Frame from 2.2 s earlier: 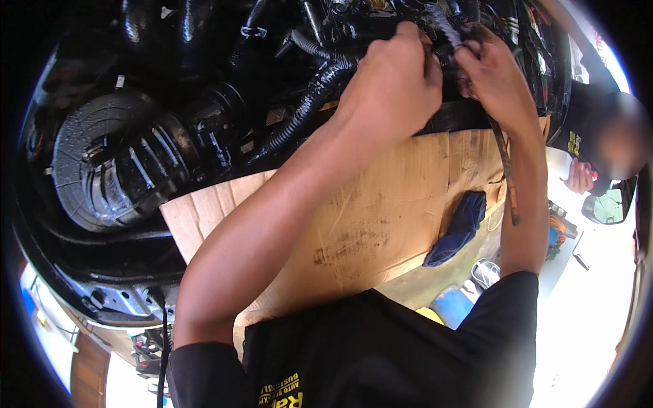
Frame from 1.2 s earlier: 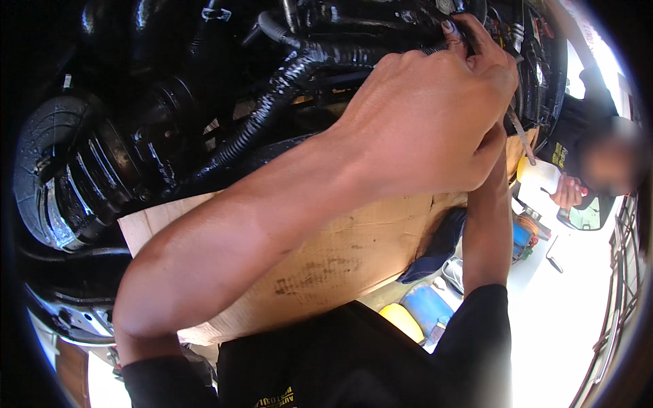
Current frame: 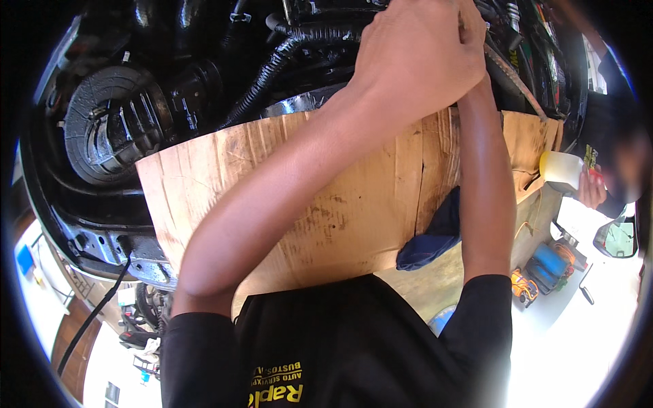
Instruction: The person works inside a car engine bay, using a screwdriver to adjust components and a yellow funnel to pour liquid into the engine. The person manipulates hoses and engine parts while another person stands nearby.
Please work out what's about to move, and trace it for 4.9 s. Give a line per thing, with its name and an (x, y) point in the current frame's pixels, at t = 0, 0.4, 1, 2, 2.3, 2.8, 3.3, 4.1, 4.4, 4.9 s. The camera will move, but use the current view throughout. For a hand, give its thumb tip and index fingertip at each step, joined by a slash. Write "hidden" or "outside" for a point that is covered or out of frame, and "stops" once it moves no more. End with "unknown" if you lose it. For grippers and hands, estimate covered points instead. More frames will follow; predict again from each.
dark blue rag: (434, 239) (434, 239) (434, 239) (434, 239) (434, 239) (434, 239) (434, 239) (434, 239) (422, 243) outside
long rusty flat metal tool: (496, 59) (487, 57) (468, 48) (484, 46) (530, 40) (585, 86) stops
left hand: (458, 46)/(446, 43) (422, 57)/(409, 52) (450, 33)/(446, 44) (437, 45)/(404, 18) outside outside outside (435, 216)/(440, 199) (427, 182)/(438, 159) (332, 24)/(338, 9)
right hand: outside outside outside (417, 10)/outside (406, 15)/outside outside outside (536, 121)/(541, 108) (443, 221)/(450, 206) outside

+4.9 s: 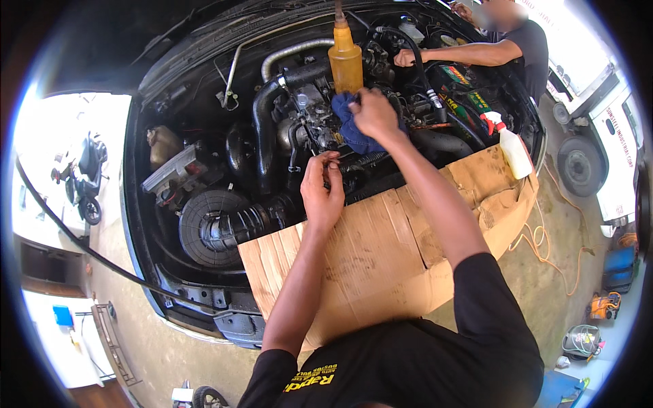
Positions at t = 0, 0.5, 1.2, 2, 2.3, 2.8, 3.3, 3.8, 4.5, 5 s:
dark blue rag: (359, 128) (380, 137) (391, 128) (369, 136) (390, 134) (373, 138) (355, 141) (405, 251) stops
long rusty flat metal tool: (413, 128) (413, 128) (413, 128) (413, 128) (413, 128) (413, 128) (413, 128) (413, 128) (391, 125) (409, 102)
black oil filler cap: hidden hidden hidden hidden hidden hidden hidden (355, 124) (349, 112) (348, 109)
left hand: (333, 165)/(333, 157) (326, 89)/(326, 94) (362, 105)/(340, 112) (366, 86)/(357, 96) (389, 111)/(368, 109) (385, 98)/(357, 96) (340, 86)/(330, 94) (354, 134)/(368, 120) (353, 114)/(353, 100) (349, 122)/(352, 103)
right hand: (353, 105)/(361, 96) (333, 116)/(347, 111) (339, 122)/(342, 117) (337, 115)/(347, 107) (354, 136)/(362, 131) (358, 167)/(364, 160) (339, 121)/(351, 111) (396, 211)/(402, 205) (387, 124)/(384, 117) (398, 102)/(404, 88)

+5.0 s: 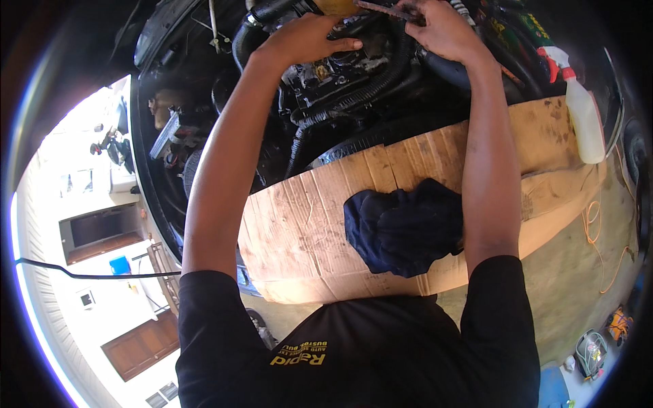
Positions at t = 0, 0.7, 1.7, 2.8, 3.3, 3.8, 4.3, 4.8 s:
long rusty flat metal tool: (413, 17) (453, 35) (479, 46) (466, 31) (468, 32) (430, 42) (385, 58) (393, 76)
black oil filler cap: (342, 33) (340, 46) (342, 33) (345, 33) (338, 26) (338, 112) (361, 113) (369, 117)
left hand: (348, 50)/(352, 23) (347, 61)/(353, 36) (349, 48)/(335, 33) (354, 45)/(339, 29) (346, 33)/(343, 17) (352, 123)/(362, 113) (363, 119)/(356, 111) (366, 123)/(363, 114)
right hand: (413, 19)/outside (398, 18)/(400, 5) (401, 18)/(401, 9) (405, 17)/(398, 6) (406, 17)/(400, 4) (379, 39)/(381, 28) (377, 63)/(377, 48) (385, 66)/(384, 52)

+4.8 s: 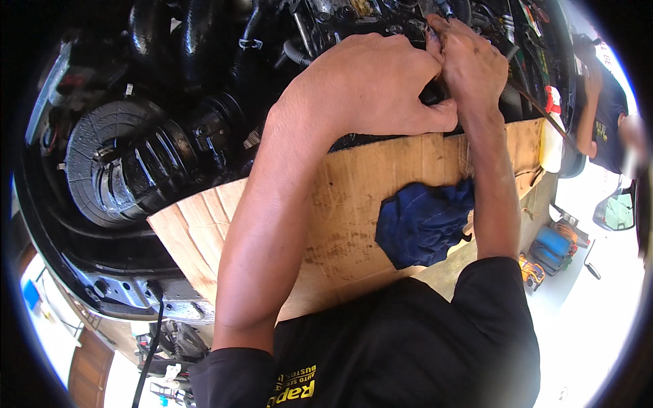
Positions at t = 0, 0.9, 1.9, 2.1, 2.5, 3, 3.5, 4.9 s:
long rusty flat metal tool: (508, 82) (508, 74) (506, 65) (512, 72) (508, 87) (502, 95) (497, 97) (489, 85)
black oil filler cap: (433, 93) (411, 82) (419, 83) (421, 84) (423, 85) (422, 82) (420, 82) (409, 74)
left hand: (437, 103)/(411, 82) (432, 99)/(396, 83) (434, 101)/(401, 80) (436, 101)/(404, 82) (431, 99)/(404, 81) (429, 95)/(404, 76) (432, 96)/(406, 78) (431, 93)/(410, 71)
right hand: (432, 34)/(433, 19) (433, 47)/(426, 24) (430, 34)/(427, 16) (427, 32)/(424, 13) (439, 49)/(448, 49) (429, 42)/(437, 29) (423, 31)/(421, 11) (416, 23)/(428, 24)

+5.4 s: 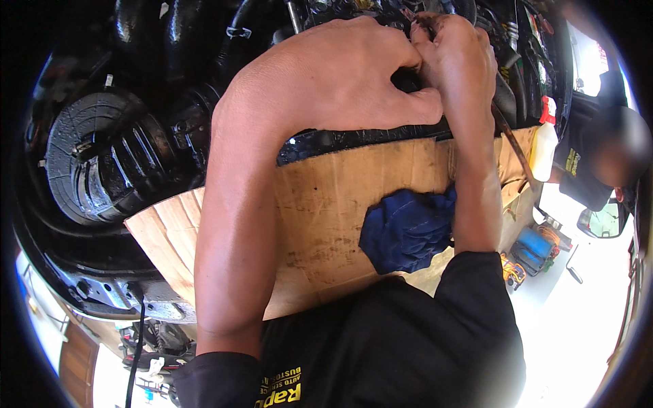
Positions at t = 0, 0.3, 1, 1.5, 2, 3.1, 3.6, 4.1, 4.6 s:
long rusty flat metal tool: (495, 110) (491, 97) (487, 106) (486, 104) (485, 113) (500, 118) (497, 124) (492, 135) (495, 133)
right hand: (417, 27)/(426, 20) (420, 26)/(428, 24) (419, 27)/(425, 25) (418, 26)/(425, 17) (417, 25)/outside (426, 34)/(424, 7) (422, 27)/(419, 4) (424, 30)/(416, 8) (427, 31)/(418, 11)

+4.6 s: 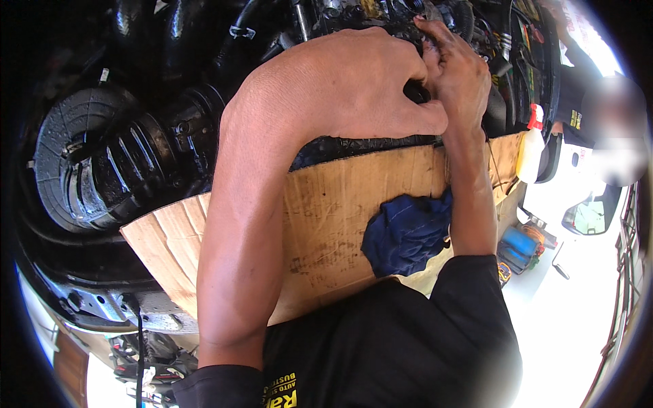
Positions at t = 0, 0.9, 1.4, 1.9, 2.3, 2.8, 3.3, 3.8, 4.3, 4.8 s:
long rusty flat metal tool: (488, 141) (498, 109) (507, 110) (515, 105) (496, 110) (508, 107) (520, 112) (497, 119) (498, 142) (483, 132)
black oil filler cap: (415, 91) (415, 91) (412, 89) (411, 86) (411, 88) (408, 84) (409, 84) (412, 85) (406, 81) (398, 78)
left hand: (427, 113)/(397, 89) (431, 112)/(397, 86) (430, 110)/(399, 85) (430, 110)/(399, 85) (421, 106)/(397, 89) (429, 109)/(397, 81) (427, 107)/(399, 81) (427, 106)/(400, 82) (424, 103)/(395, 78) (420, 101)/(390, 80)
right hand: (428, 42)/(420, 22) (436, 40)/(432, 22) (436, 38)/(428, 22) (436, 54)/(439, 43) (430, 46)/(424, 20) (432, 37)/(429, 16) (439, 44)/(437, 24) (420, 40)/(432, 35) (411, 32)/(425, 31) (408, 33)/(425, 30)

